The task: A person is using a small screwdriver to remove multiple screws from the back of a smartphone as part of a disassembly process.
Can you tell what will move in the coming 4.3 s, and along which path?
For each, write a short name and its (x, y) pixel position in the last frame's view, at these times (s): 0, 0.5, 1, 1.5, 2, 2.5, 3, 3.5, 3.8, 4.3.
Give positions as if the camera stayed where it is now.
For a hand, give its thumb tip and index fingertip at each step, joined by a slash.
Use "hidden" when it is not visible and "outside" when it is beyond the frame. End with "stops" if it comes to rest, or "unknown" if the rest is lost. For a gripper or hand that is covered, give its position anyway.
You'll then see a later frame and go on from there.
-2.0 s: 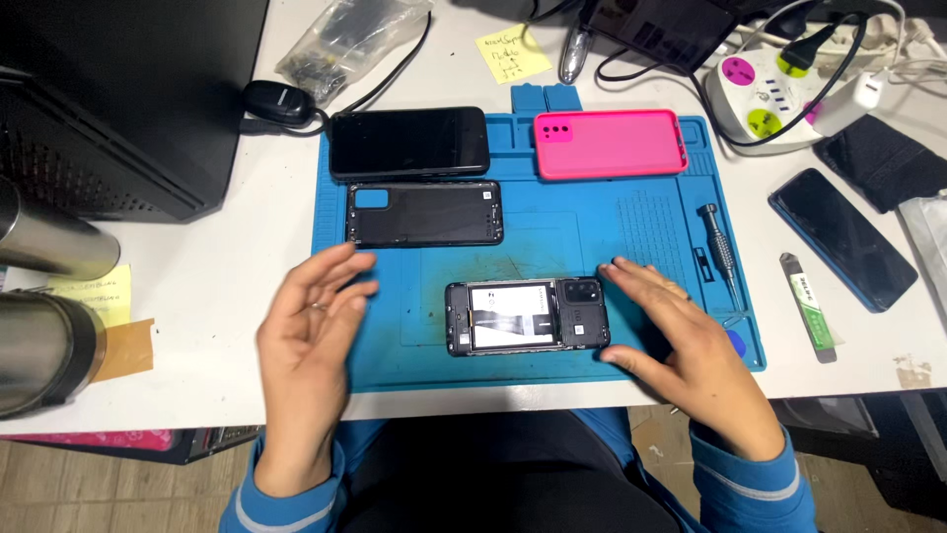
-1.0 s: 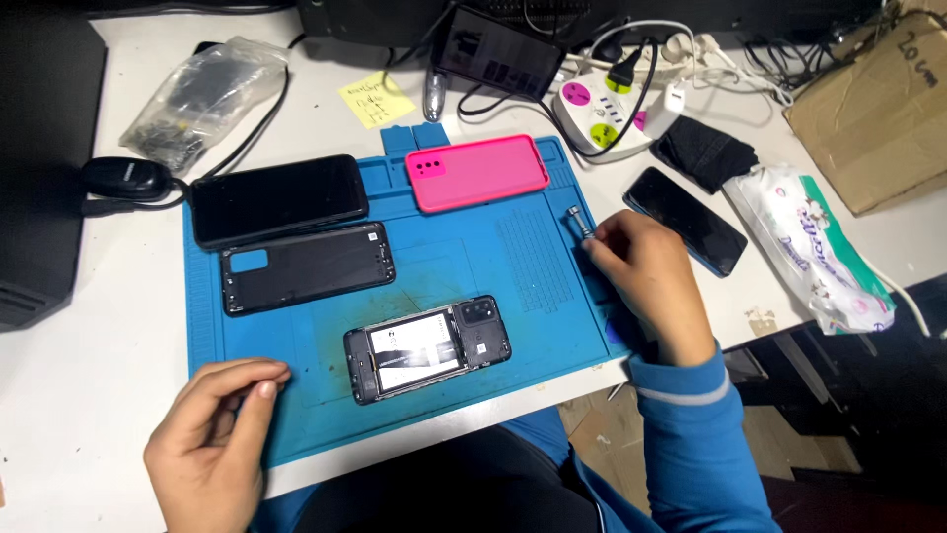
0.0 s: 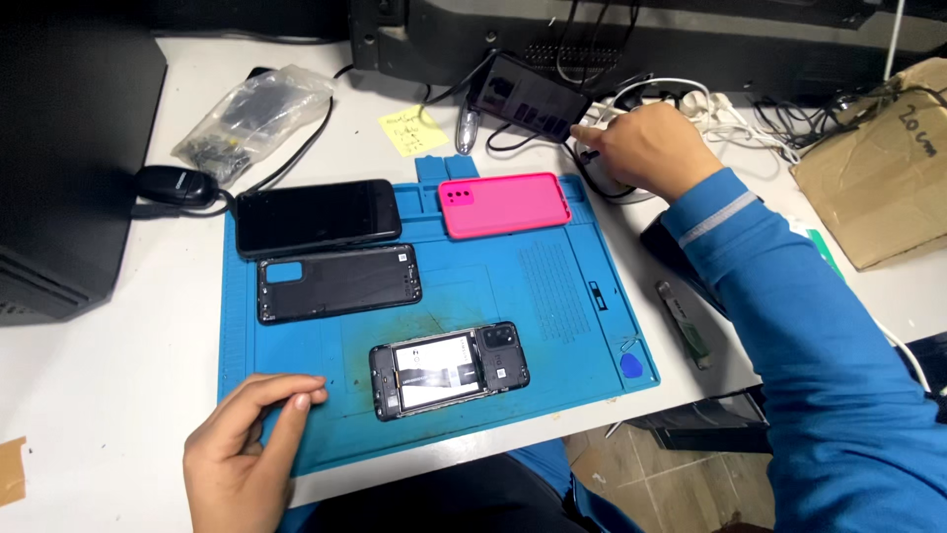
small precision screwdriver: (625, 255) (598, 284) (558, 327) (428, 312) (407, 298) (403, 298) (386, 317) (381, 315) (387, 312) (390, 301)
left hand: (305, 392)/(320, 385) (304, 396)/(319, 386) (346, 400)/(348, 386) (397, 421)/(371, 331) (397, 421)/(364, 326) (396, 419)/(363, 324) (398, 419)/(358, 324) (399, 417)/(345, 314) stops
right hand: (626, 143)/(573, 126) (607, 138)/(560, 123) (546, 342)/(519, 336) (426, 311)/(409, 315) (397, 305)/(391, 298) (394, 307)/(388, 302) (376, 321)/(359, 318) (372, 321)/(363, 318) (378, 316)/(388, 302) (389, 295)/(389, 297)

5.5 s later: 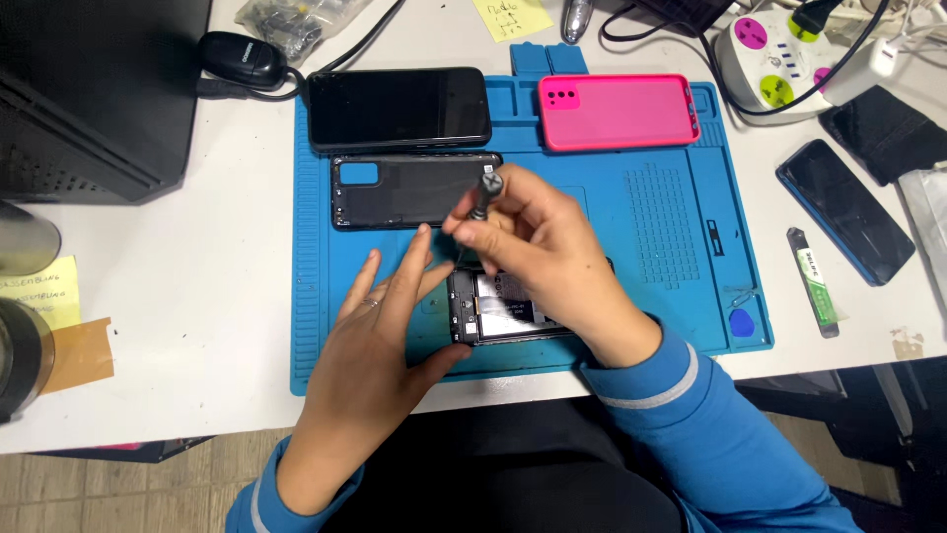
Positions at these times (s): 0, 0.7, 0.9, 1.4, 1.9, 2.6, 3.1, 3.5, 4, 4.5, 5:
small precision screwdriver: (478, 212) (479, 214) (487, 215) (494, 207) (499, 208) (501, 206) (501, 207) (500, 207) (499, 207) (497, 210) (469, 232)
tiny black screw: hidden hidden hidden hidden (461, 268) (461, 268) (461, 268) (461, 268) (461, 268) (454, 273) (418, 274)
left hand: (469, 350)/(425, 231) (467, 352)/(427, 232) (471, 351)/(421, 231) (468, 348)/(430, 237) (468, 351)/(434, 236) (467, 350)/(433, 234) (466, 348)/(432, 235) (466, 348)/(434, 236) (467, 346)/(432, 234) (467, 343)/(430, 234) (403, 297)/(393, 242)
right hand: (459, 228)/(466, 218) (466, 226)/(455, 216) (477, 228)/(466, 213) (486, 214)/(485, 215) (496, 199)/(499, 216) (496, 199)/(492, 209) (497, 201)/(494, 206) (497, 201)/(489, 207) (495, 202)/(491, 210) (495, 203)/(483, 208) (472, 233)/(459, 220)

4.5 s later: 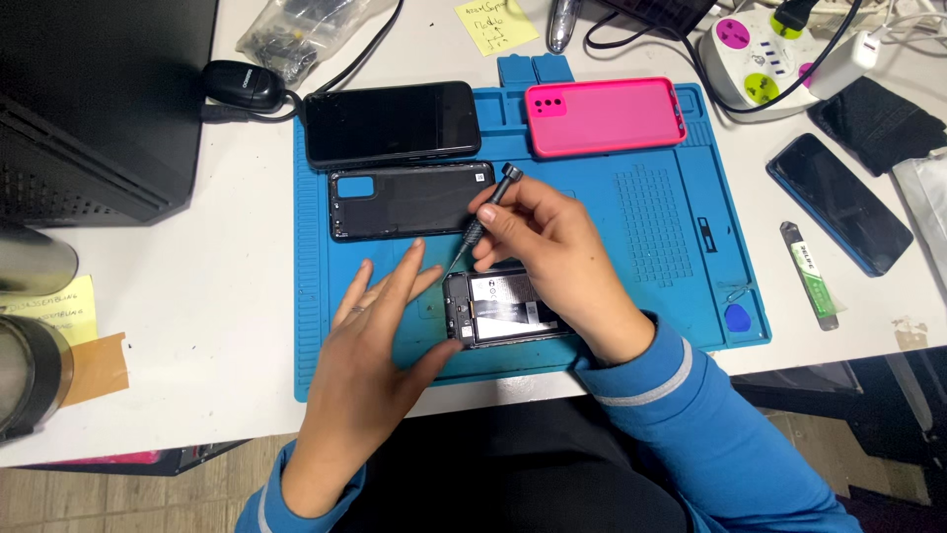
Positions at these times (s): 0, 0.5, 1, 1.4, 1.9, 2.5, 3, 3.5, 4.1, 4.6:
small precision screwdriver: (484, 216) (457, 239) (464, 236) (460, 240) (465, 236) (506, 209) (503, 230) (496, 232) (479, 224) (473, 235)
tiny black screw: (445, 278) (410, 281) (417, 280) (414, 276) hidden hidden hidden hidden hidden hidden
left hand: (461, 346)/(420, 242) (398, 303)/(384, 250) (402, 308)/(388, 245) (398, 305)/(385, 243) (400, 312)/(395, 238) (391, 309)/(371, 237) (409, 324)/(430, 263) stops
right hand: (481, 210)/(471, 215) (460, 239)/(448, 228) (465, 238)/(459, 225) (459, 243)/(452, 233) (465, 238)/(456, 227) (507, 206)/(512, 201) (498, 235)/(501, 223) (494, 233)/(493, 228) (480, 226)/(469, 217) (456, 239)/(463, 226)

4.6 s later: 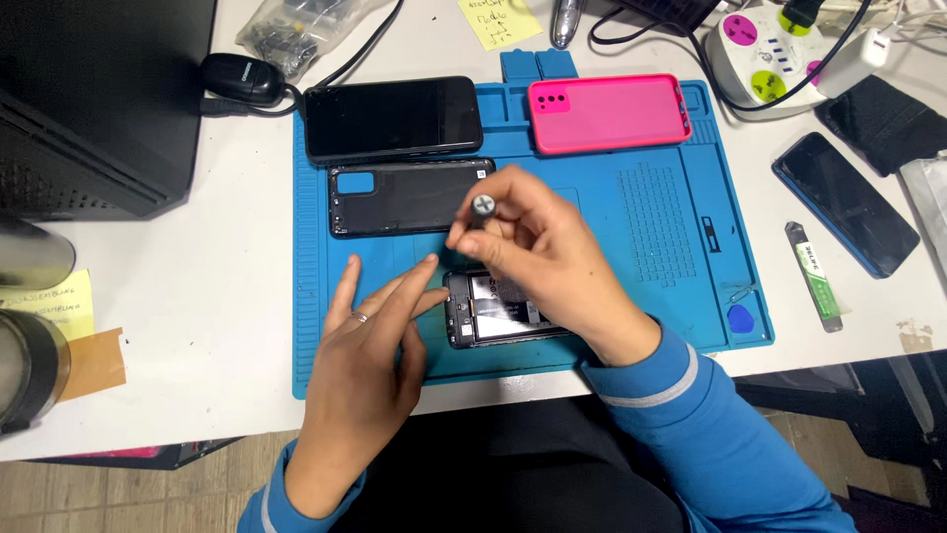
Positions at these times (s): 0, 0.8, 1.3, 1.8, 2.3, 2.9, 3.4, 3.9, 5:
small precision screwdriver: (475, 232) (470, 227) (481, 234) (483, 223) (484, 219) (482, 224) (485, 211) (493, 210) (496, 206)
right hand: (457, 236)/(465, 224) (470, 223)/(452, 197) (462, 236)/(449, 241) (475, 219)/(460, 219) (482, 211)/(455, 213) (462, 233)/(485, 219) (490, 211)/(468, 196) (496, 208)/(490, 207) (499, 187)/(507, 205)

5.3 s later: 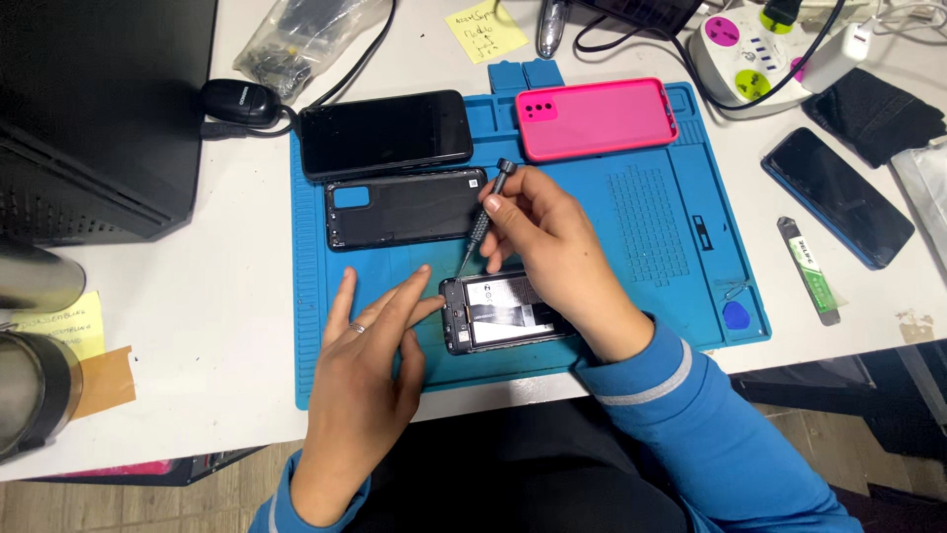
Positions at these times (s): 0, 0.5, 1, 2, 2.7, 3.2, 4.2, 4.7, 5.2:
small precision screwdriver: (484, 216) (518, 203) (584, 251) (585, 255) (587, 253) (568, 258) (494, 268) (490, 271) (476, 266)
tiny black screw: (459, 280) (446, 291) hidden hidden (386, 277) (388, 281) (393, 288) stops
left hand: (407, 332)/(424, 272) (442, 295)/(444, 294) (404, 285)/(407, 290) (392, 289)/(392, 286) (380, 277)/(382, 274) (467, 357)/(433, 325) (456, 352)/(433, 347) stops
right hand: (490, 199)/(490, 212) (524, 198)/(522, 195) (598, 248)/(593, 239) (600, 254)/(593, 241) (601, 250)/(597, 238) (576, 258)/(570, 248) (493, 266)/(494, 261) (486, 272)/(482, 267) (478, 266)/(450, 242)

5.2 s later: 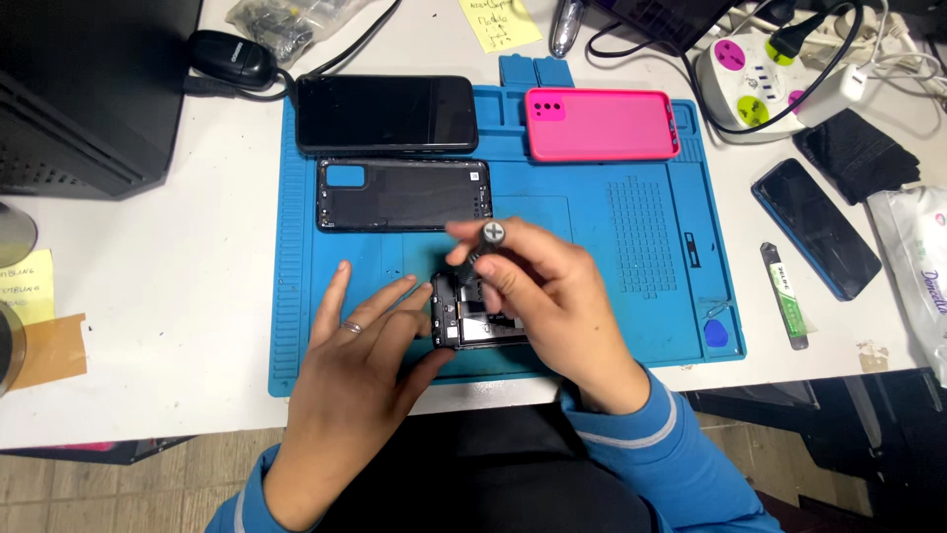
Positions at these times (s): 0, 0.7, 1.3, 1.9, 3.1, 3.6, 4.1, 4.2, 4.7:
right hand: (479, 259)/(451, 232) (474, 260)/(476, 261) (474, 258)/(450, 233) (461, 271)/(472, 246) (463, 275)/(486, 260) (473, 270)/(493, 261) (485, 261)/(479, 256) (488, 265)/(470, 255) (481, 271)/(474, 262)

